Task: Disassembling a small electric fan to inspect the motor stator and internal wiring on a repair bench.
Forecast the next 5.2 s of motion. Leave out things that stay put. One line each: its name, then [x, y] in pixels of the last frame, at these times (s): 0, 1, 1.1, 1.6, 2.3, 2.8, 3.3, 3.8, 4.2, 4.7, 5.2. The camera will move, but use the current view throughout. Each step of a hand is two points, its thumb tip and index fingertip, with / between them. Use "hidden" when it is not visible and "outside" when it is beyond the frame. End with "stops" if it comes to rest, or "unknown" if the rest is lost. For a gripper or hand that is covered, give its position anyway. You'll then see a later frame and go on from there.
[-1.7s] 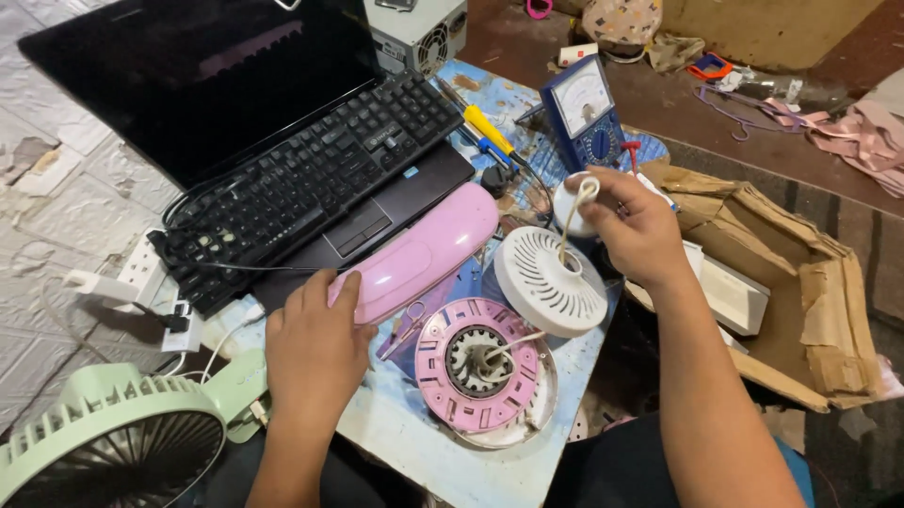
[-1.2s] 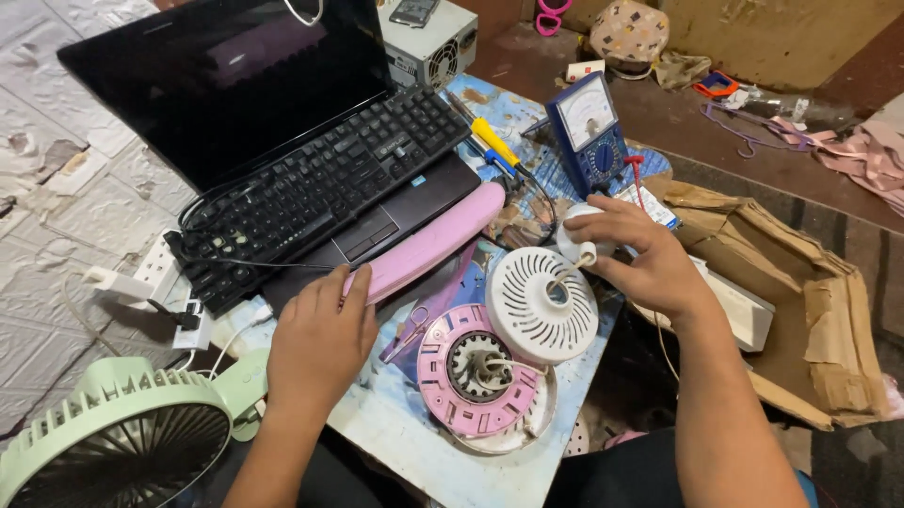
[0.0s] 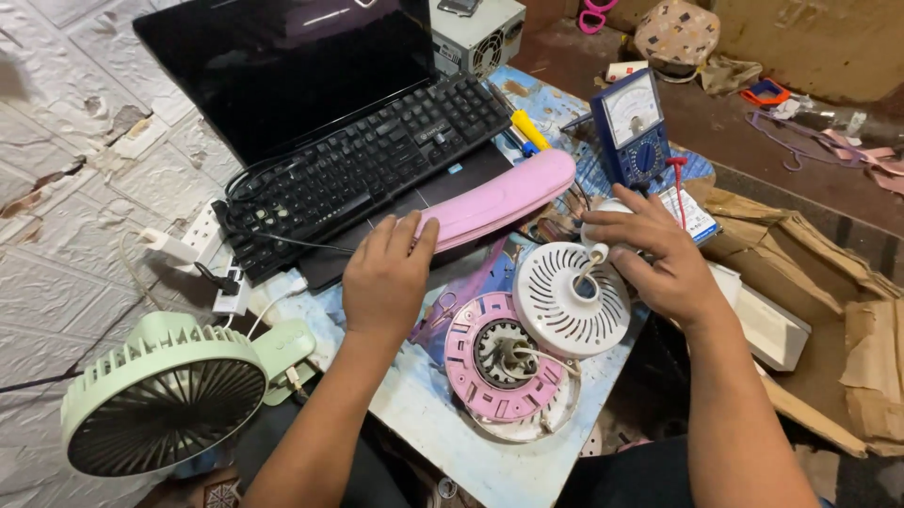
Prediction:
white vented motor cover: [572, 299] [571, 265] stops
pink tweezers: hidden hidden hidden hidden [611, 363] [635, 374] [593, 374] [588, 363] [588, 360] [587, 385] [596, 393]
left hand: [420, 240]/[429, 225] [418, 273]/[411, 267] [416, 272]/[408, 264] [415, 294]/[430, 293] [536, 326]/[547, 335] [513, 373]/[522, 345] [511, 368]/[522, 341] [517, 356]/[523, 346] [524, 368]/[525, 348] [518, 373]/[516, 324] [516, 375]/[516, 325]
right hand: [610, 252]/[589, 239] [605, 255]/[597, 245] [604, 254]/[595, 243] [620, 236]/[611, 229] [589, 370]/[571, 338] [586, 378]/[602, 370] [557, 373]/[559, 377] [553, 356]/[550, 367] [556, 363]/[554, 361] [560, 383]/[556, 375] [565, 390]/[557, 370]

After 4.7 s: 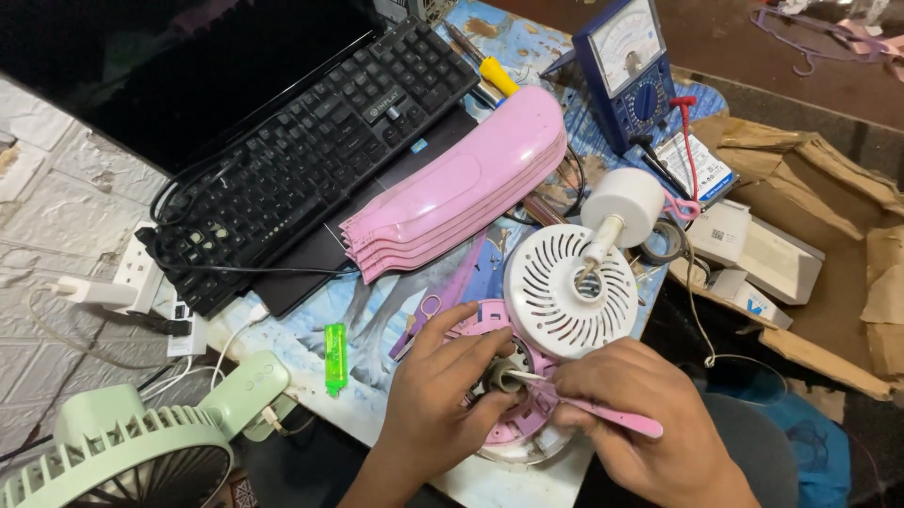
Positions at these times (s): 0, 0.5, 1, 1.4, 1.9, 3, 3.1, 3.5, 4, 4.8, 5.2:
green lighter with LED: [335, 357] [335, 357] [335, 357] [335, 334] [400, 360] [425, 342] [435, 375] [462, 379] [434, 336] [429, 329] [444, 339]
left hand: [513, 385]/[505, 333] [511, 387]/[506, 334] [377, 348]/[384, 321] [340, 350]/[318, 308] [423, 363]/[416, 346] [423, 365]/[427, 357] [418, 371]/[441, 340] [451, 423]/[461, 347] [443, 349]/[428, 305] [453, 359]/[442, 287] [454, 359]/[434, 279]
right hand: [561, 411]/[556, 395] [568, 409]/[557, 381] [572, 416]/[565, 398] [572, 416]/[563, 399] [581, 423]/[574, 400] [573, 425]/[569, 402] [575, 426]/[569, 403] [579, 423]/[567, 396] [581, 423]/[563, 399] [577, 428]/[563, 405] [576, 414]/[560, 394]

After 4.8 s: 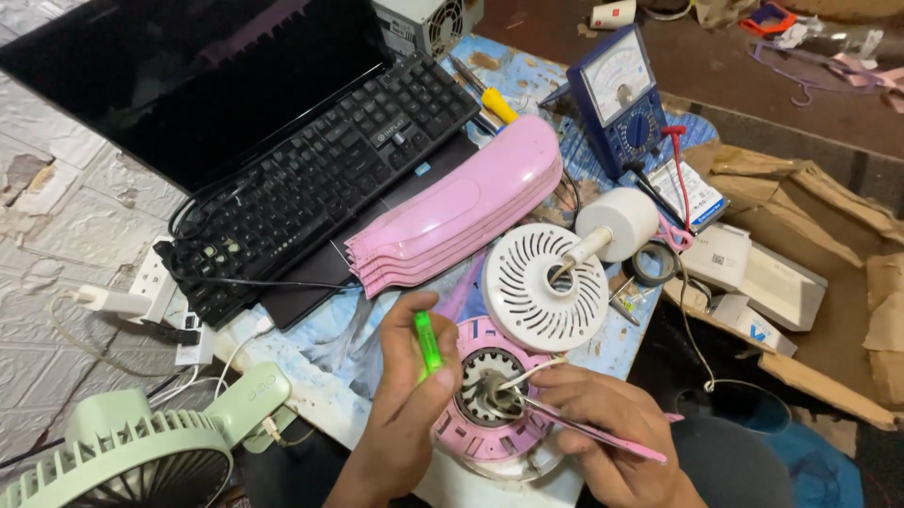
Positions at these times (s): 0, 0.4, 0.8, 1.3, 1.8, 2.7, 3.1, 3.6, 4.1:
green lighter with LED: [428, 343] [442, 352] [487, 378] [472, 372] [478, 402] [499, 387] [484, 378] stops
pink tweezers: [590, 429] [589, 425] [593, 430] [607, 406] [585, 342] [662, 376] [595, 418] [573, 414] [570, 412]
left hand: [450, 373]/[442, 304] [450, 373]/[434, 295] [491, 400]/[492, 336] [477, 388]/[490, 344] [487, 416]/[499, 388] [509, 401]/[511, 363] [493, 388]/[492, 356] [496, 390]/[495, 363] [493, 385]/[498, 353]
right hand: [569, 443]/[557, 421] [567, 429]/[554, 410] [573, 439]/[554, 411] [599, 411]/[583, 403] [605, 333]/[578, 334] [666, 388]/[645, 364] [570, 424]/[566, 415] [547, 416]/[542, 412] [542, 412]/[540, 411]

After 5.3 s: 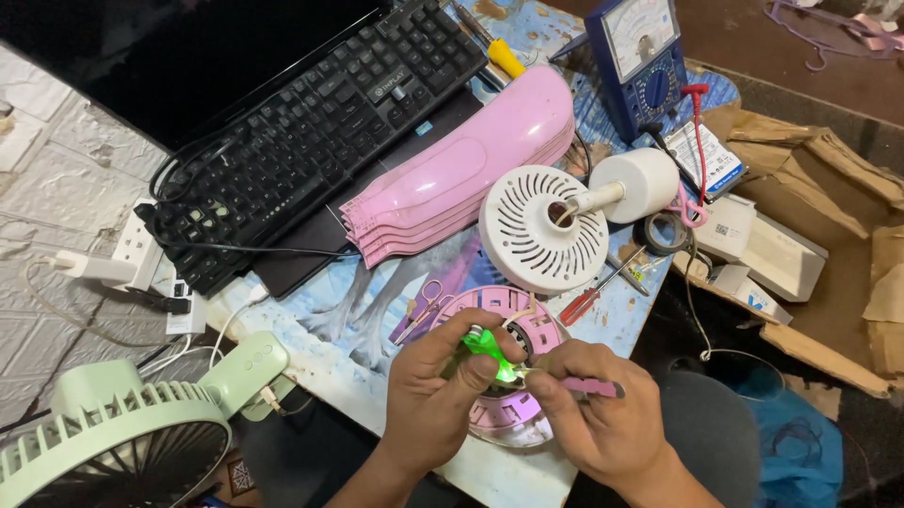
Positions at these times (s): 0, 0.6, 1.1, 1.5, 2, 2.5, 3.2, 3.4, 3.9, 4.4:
green lighter with LED: [489, 351] [503, 355] [509, 327] [528, 325] [531, 327] [504, 313] [519, 337] [521, 338] [519, 337] [520, 345]
pink tweezers: [575, 384] [596, 386] [591, 377] [586, 384] [591, 379] [586, 379] [605, 400] [608, 404] [580, 394] [572, 401]
left hand: [493, 359]/[503, 325] [523, 367]/[522, 345] [526, 333]/[522, 293] [550, 347]/[549, 296] [563, 348]/[562, 305] [531, 326]/[523, 268] [544, 369]/[540, 305] [543, 374]/[541, 309] [539, 363]/[538, 301] [519, 350]/[536, 306]
right hand: [543, 379]/[549, 372] [566, 418]/[568, 373] [569, 393]/[571, 372] [561, 399]/[569, 389] [577, 392]/[583, 392] [565, 394]/[574, 384] [573, 415]/[586, 402] [575, 399]/[570, 403] [548, 382]/[547, 383] [542, 382]/[539, 379]

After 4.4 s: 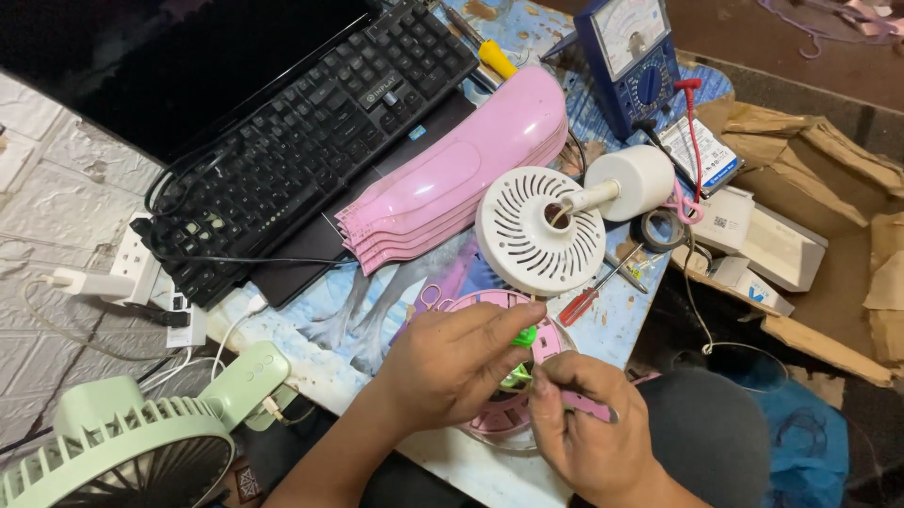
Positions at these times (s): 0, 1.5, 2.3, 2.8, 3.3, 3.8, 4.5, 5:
pink tweezers: [575, 401] [563, 395] [565, 394] [560, 403] [564, 394] [563, 398] [563, 382] [562, 372]

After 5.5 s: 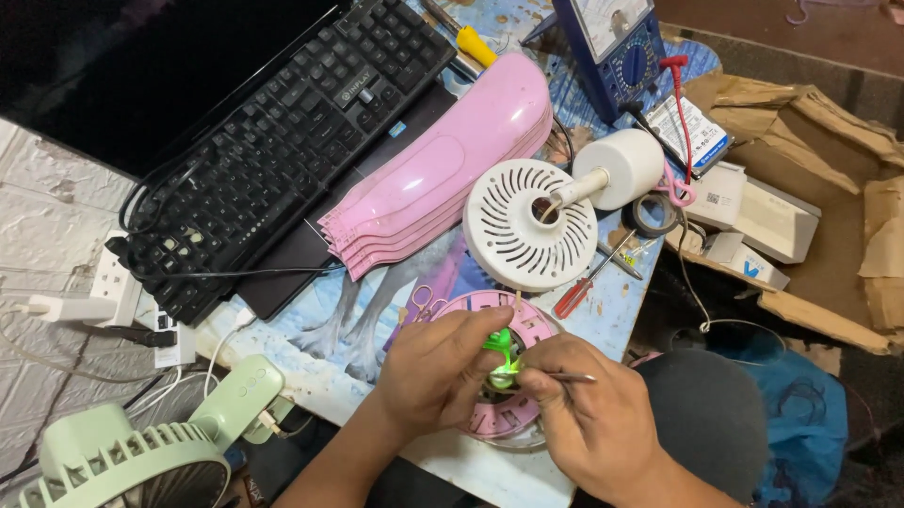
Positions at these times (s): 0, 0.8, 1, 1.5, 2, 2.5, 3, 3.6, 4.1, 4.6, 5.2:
green lighter with LED: [500, 351] [500, 350] [501, 347] [499, 338] [511, 339] [505, 332] [504, 316] [520, 314] [515, 324] [507, 308] [501, 315]
pink tweezers: [555, 375] [590, 376] [595, 356] [613, 351] [617, 339] [642, 337] [592, 400] [614, 366] [594, 320] [579, 334] [602, 336]
left hand: [491, 358]/[504, 313] [495, 357]/[510, 312] [501, 353]/[508, 307] [510, 373]/[532, 348] [545, 377]/[547, 353] [534, 367]/[541, 353] [524, 351]/[539, 333] [537, 345]/[552, 328] [509, 328]/[523, 273] [506, 325]/[490, 246] [509, 337]/[496, 278]
right hand: [536, 373]/[522, 372] [592, 377]/[576, 374] [599, 346]/[587, 352] [625, 334]/[610, 345] [639, 317]/[619, 339] [665, 309]/[637, 324] [552, 363]/[541, 341] [581, 345]/[572, 336] [601, 333]/[579, 313] [532, 354]/[533, 317] [544, 342]/[535, 314]

